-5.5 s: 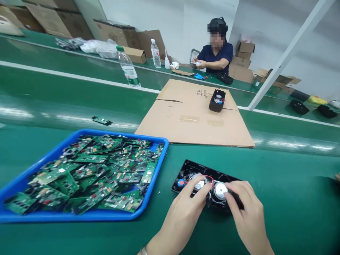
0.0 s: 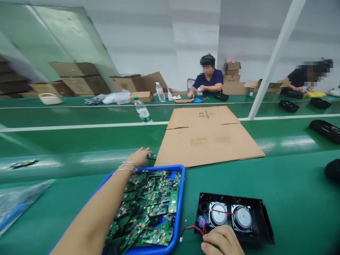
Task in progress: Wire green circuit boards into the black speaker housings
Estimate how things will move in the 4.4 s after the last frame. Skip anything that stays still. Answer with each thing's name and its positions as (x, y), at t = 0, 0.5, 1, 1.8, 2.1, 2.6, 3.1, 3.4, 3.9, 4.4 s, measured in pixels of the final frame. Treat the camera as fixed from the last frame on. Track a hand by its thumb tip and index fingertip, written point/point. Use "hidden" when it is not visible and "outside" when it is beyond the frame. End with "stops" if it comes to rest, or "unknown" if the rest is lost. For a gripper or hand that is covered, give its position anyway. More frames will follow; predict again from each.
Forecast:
green circuit board: (150, 157) (150, 185) (149, 253) (168, 254) (177, 244) (186, 246) (188, 251) (191, 242) outside outside

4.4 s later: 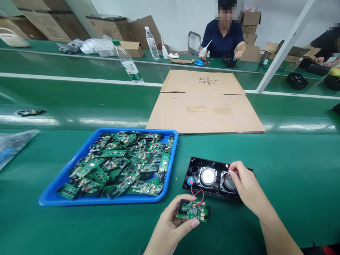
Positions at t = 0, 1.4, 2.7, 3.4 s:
green circuit board: (193, 210) (213, 190) (209, 185) (211, 187)
left hand: (200, 216)/(193, 202) (216, 193)/(222, 182) (210, 188)/(213, 178) (212, 190)/(222, 179)
right hand: (229, 170)/(226, 173) (219, 186)/(220, 197) (218, 184)/(215, 190) (218, 184)/(213, 184)

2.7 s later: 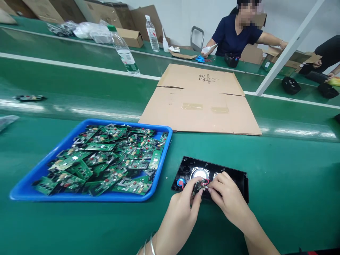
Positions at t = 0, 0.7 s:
left hand: (201, 190)/(205, 180) (203, 193)/(213, 182)
right hand: (210, 186)/(206, 193) (209, 187)/(205, 186)

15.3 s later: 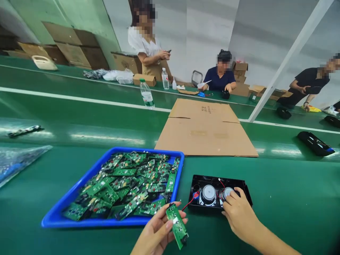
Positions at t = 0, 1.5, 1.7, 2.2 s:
black speaker housing: (220, 195) (214, 202) stops
green circuit board: (177, 225) (167, 221) (165, 218) (160, 220)
left hand: (173, 219)/(175, 206) (168, 223)/(175, 209) (168, 219)/(174, 211) (158, 213)/(158, 210)
right hand: (224, 207)/(225, 211) (182, 222)/(175, 224) (181, 225)/(178, 232) (176, 228)/(170, 235)

